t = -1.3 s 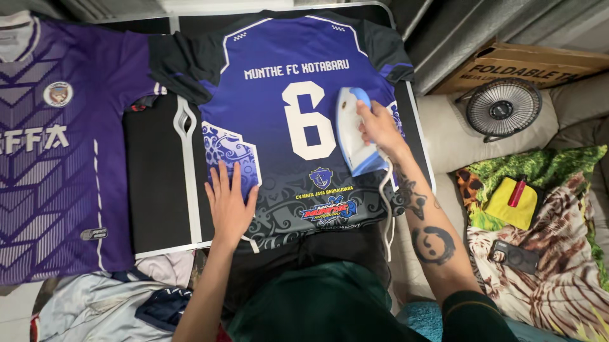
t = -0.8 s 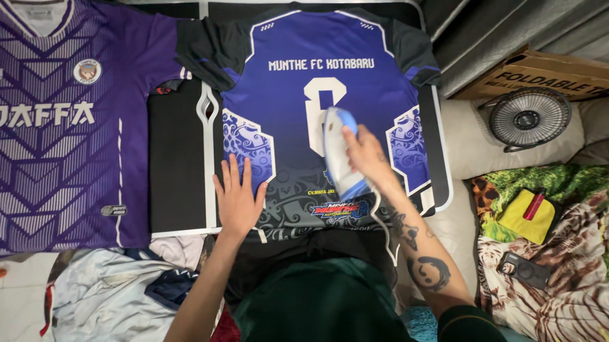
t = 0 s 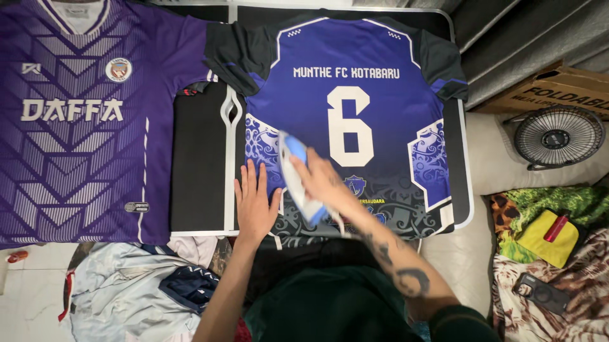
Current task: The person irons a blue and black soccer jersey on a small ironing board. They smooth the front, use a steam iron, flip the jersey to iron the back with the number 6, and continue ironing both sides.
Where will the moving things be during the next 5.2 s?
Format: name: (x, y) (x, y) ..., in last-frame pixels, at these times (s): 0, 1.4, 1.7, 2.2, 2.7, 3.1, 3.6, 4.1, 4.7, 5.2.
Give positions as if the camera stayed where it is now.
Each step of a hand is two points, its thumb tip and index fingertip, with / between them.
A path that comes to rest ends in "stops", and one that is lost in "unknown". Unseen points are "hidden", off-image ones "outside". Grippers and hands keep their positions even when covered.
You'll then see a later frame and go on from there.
blue and white steam iron: (302, 178) (284, 170) (280, 132) (273, 153) (272, 183) (295, 131) (318, 166) (292, 190) (407, 166) (352, 178)
left hand: (279, 190)/(260, 165) (264, 189)/(257, 166) (266, 191)/(258, 166) (258, 186)/(247, 165) (254, 188)/(246, 168) (263, 190)/(257, 172) (269, 201)/(259, 178) (268, 209)/(257, 187) (270, 209)/(258, 186) (306, 160)/(300, 137)
right hand: (294, 156)/(303, 158) (274, 145)/(286, 153) (269, 100)/(281, 113) (262, 122)/(275, 133) (260, 155)/(273, 159) (286, 99)/(299, 109) (313, 137)/(321, 144) (285, 169)/(297, 165) (415, 139)/(412, 153) (352, 153)/(355, 162)

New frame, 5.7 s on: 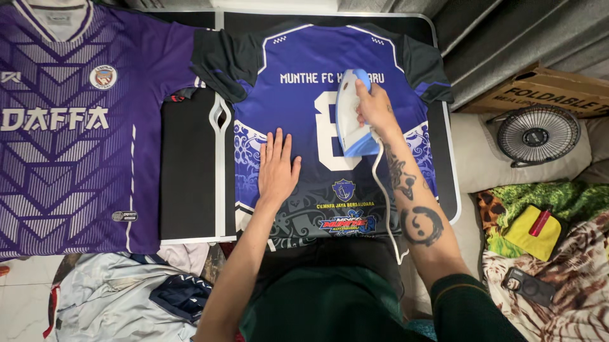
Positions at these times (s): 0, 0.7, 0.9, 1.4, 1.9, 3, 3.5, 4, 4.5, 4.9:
blue and white steam iron: (356, 114) (328, 146) (336, 127) (326, 82) (326, 135) (315, 114) (281, 124) (293, 172) (277, 144) (281, 193)
left hand: (298, 157)/(287, 135) (293, 155)/(286, 134) (292, 156)/(287, 134) (294, 156)/(288, 135) (294, 156)/(288, 134) (280, 152)/(267, 128) (268, 175)/(248, 154) (266, 187)/(243, 165) (262, 185)/(241, 165) (260, 185)/(248, 167)
right hand: (358, 81)/(358, 96) (324, 119)/(329, 128) (333, 97)/(337, 107) (322, 49)/(326, 66) (321, 108)/(326, 120) (308, 82)/(312, 94) (272, 94)/(281, 105) (285, 148)/(295, 154) (265, 116)/(275, 125) (270, 172)/(280, 173)

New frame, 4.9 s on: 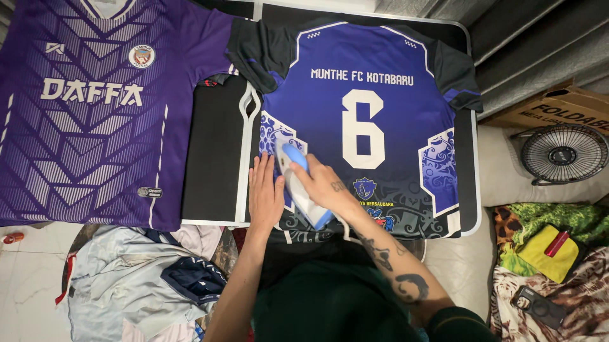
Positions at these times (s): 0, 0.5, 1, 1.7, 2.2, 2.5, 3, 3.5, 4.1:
blue and white steam iron: (302, 184) (369, 136) (379, 171) (409, 127) (420, 169) (432, 147) (433, 177) (429, 143) (410, 185)
left hand: (281, 175)/(270, 156) (285, 182)/(276, 161) (288, 183)/(276, 159) (367, 179)/(363, 151) (368, 178)/(364, 151) (368, 179)/(364, 152) (367, 179)/(364, 151) (368, 187)/(365, 158) (371, 245)/(376, 221)
right hand: (293, 162)/(302, 165) (371, 107)/(373, 118) (383, 146)/(384, 160) (421, 96)/(419, 113) (431, 141)/(427, 155) (446, 117)/(441, 133) (445, 150)/(439, 163) (440, 112)/(433, 126) (415, 160)/(413, 169)

